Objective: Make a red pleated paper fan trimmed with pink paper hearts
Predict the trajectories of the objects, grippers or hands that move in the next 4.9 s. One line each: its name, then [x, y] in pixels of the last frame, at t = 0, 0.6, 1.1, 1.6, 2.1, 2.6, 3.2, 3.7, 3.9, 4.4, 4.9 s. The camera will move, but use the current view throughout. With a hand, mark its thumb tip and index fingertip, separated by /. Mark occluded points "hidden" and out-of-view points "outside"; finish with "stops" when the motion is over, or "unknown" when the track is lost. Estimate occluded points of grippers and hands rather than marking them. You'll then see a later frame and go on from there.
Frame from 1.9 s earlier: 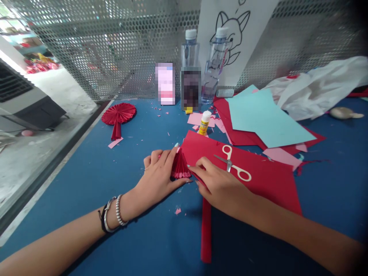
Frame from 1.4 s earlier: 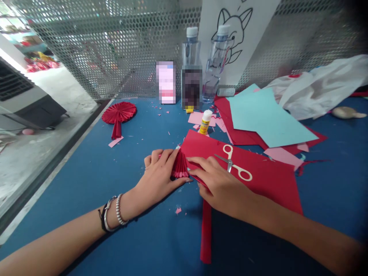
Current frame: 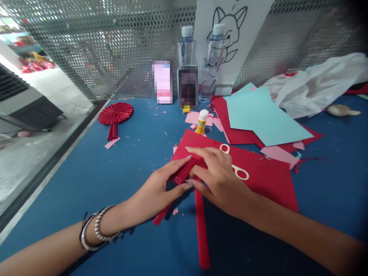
red pleated paper fan with pink heart trim: [185, 170] [192, 179] [192, 176] [190, 189] [193, 196] [190, 190] [185, 174] [177, 183] [177, 185] stops
folded red paper strip: [202, 229] [202, 229] [202, 229] [202, 229] [202, 229] [202, 229] [202, 229] [201, 193] [208, 192] [191, 179] [208, 159]
left hand: [191, 183]/[194, 157] [190, 185]/[199, 168] [191, 184]/[198, 165] [197, 198]/[196, 196] [191, 198]/[195, 203] [195, 198]/[197, 198] [177, 176]/[183, 172] [168, 175]/[188, 178] [166, 177]/[192, 172] [170, 181]/[193, 169] [173, 186]/[195, 167]
right hand: [194, 178]/[194, 178] [198, 181]/[190, 168] [198, 179]/[197, 165] [198, 192]/[212, 193] [198, 207]/[207, 199] [200, 192]/[206, 197] [200, 187]/[206, 178] [224, 203]/[212, 196] [229, 190]/[215, 189] [196, 168]/[191, 170] [217, 152]/[213, 143]

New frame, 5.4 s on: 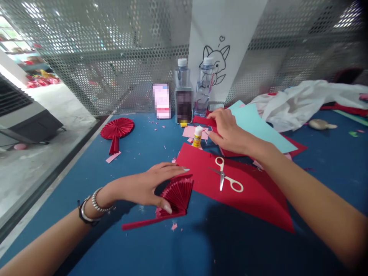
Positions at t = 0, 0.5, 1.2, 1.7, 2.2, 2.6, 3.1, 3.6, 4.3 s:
folded red paper strip: [206, 122] [211, 122] [210, 196] [197, 191] [203, 180] [193, 156] [196, 162] [197, 168] [189, 155]
yellow and white glue stick: [197, 137] [197, 137] [184, 142] [171, 143] [181, 159] [186, 167] [186, 168] [188, 172] [190, 168]
left hand: [172, 210]/[190, 171] [199, 143]/[201, 131] [190, 150]/[190, 145] [179, 148]/[179, 142] [187, 168]/[186, 161] [191, 175]/[189, 170] [191, 175]/[189, 176] [193, 178]/[188, 179] [193, 174]/[191, 176]
right hand: [209, 132]/[207, 122] [215, 124]/[208, 124] [227, 200]/[218, 199] [205, 185]/[202, 189] [215, 172]/[208, 170] [202, 166]/[187, 151] [207, 163]/[182, 152] [204, 177]/[189, 141] [199, 189]/[189, 136]

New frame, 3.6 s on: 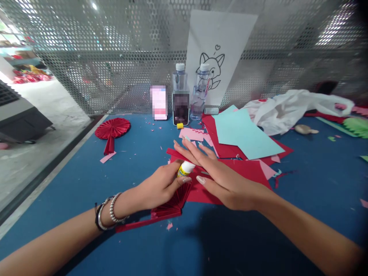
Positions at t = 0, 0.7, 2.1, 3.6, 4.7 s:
folded red paper strip: [194, 164] [188, 152] [201, 162] [200, 166] [202, 167]
yellow and white glue stick: [185, 171] [186, 167] [184, 166] [179, 161] [173, 156]
left hand: [189, 177]/[184, 178] [190, 173]/[187, 176] [186, 175]/[189, 167] [180, 169]/[182, 162] [176, 164]/[178, 157]
right hand: [200, 176]/[186, 140] [195, 187]/[186, 136] [196, 190]/[186, 140] [192, 192]/[182, 144] [191, 195]/[183, 144]

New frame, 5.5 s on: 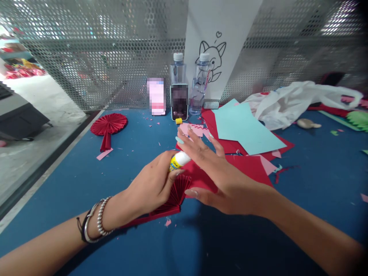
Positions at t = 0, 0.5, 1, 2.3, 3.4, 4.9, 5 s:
red pleated paper fan with pink heart trim: [175, 195] [175, 195] [175, 195] [175, 195] [175, 195] [187, 193] [188, 193]
folded red paper strip: [198, 169] [195, 168] [183, 144] [170, 132] [205, 136] [202, 171] [202, 171]
yellow and white glue stick: [178, 161] [185, 170] [178, 159] [177, 157] [156, 157] [159, 158] [159, 158]
left hand: [180, 170]/[180, 162] [185, 179]/[183, 173] [179, 169]/[182, 158] [178, 166]/[178, 159] [161, 161]/[166, 151] [184, 214]/[199, 203] [184, 216]/[198, 204]
right hand: [186, 197]/[179, 144] [184, 200]/[180, 140] [204, 165]/[186, 135] [207, 164]/[186, 135] [222, 146]/[210, 135] [198, 167]/[200, 174] [198, 167]/[199, 172]

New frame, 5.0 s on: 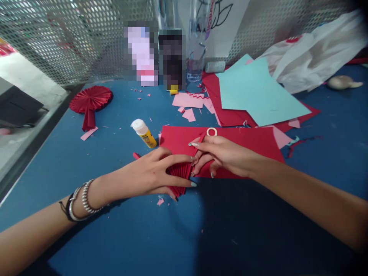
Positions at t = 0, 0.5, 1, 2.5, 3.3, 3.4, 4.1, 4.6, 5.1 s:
red pleated paper fan with pink heart trim: [179, 173] [177, 182] [179, 188] [182, 174] [180, 176] [181, 176] [179, 178] [182, 179] [183, 175]
folded red paper strip: [198, 147] [172, 164] [172, 178] [179, 169] stops
left hand: [176, 196]/[192, 184] [184, 201]/[186, 188] [182, 191]/[182, 178] [177, 184]/[185, 168] [177, 181]/[184, 175] [175, 181]/[182, 176] [172, 176]/[182, 167] [173, 178]/[180, 175] [177, 183]/[180, 170]
right hand: [193, 143]/[195, 149] [210, 133]/[210, 128] [182, 204]/[190, 182] [193, 174]/[195, 167] [203, 167]/[197, 167] [202, 168]/[196, 166] [200, 167]/[197, 167] [198, 174]/[199, 171] [195, 177]/[200, 173]

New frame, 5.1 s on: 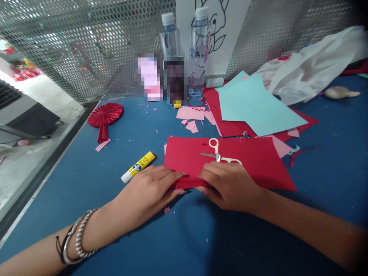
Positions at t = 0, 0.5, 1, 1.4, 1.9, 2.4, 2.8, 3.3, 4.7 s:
red pleated paper fan with pink heart trim: [187, 183] [187, 189] [190, 217] [191, 208] [188, 182] [194, 184] [190, 159] [191, 162] [187, 151]
folded red paper strip: [185, 179] [185, 188] [198, 191] [212, 191] [220, 178] [225, 187] [220, 175] [212, 201] [209, 162]
left hand: [182, 191]/[184, 179] [179, 196]/[184, 189] [178, 225]/[190, 202] [159, 218]/[151, 210] [155, 201]/[145, 210] [179, 202]/[158, 200] [177, 178]/[157, 191] [185, 190]/[169, 203] [149, 169]/[146, 165]
right hand: [198, 185]/[204, 181] [198, 191]/[201, 191] [208, 207]/[208, 195] [221, 194]/[210, 180] [229, 176]/[233, 178] [222, 187]/[231, 185] [223, 174]/[229, 177] [216, 203]/[215, 195] [213, 159]/[216, 154]

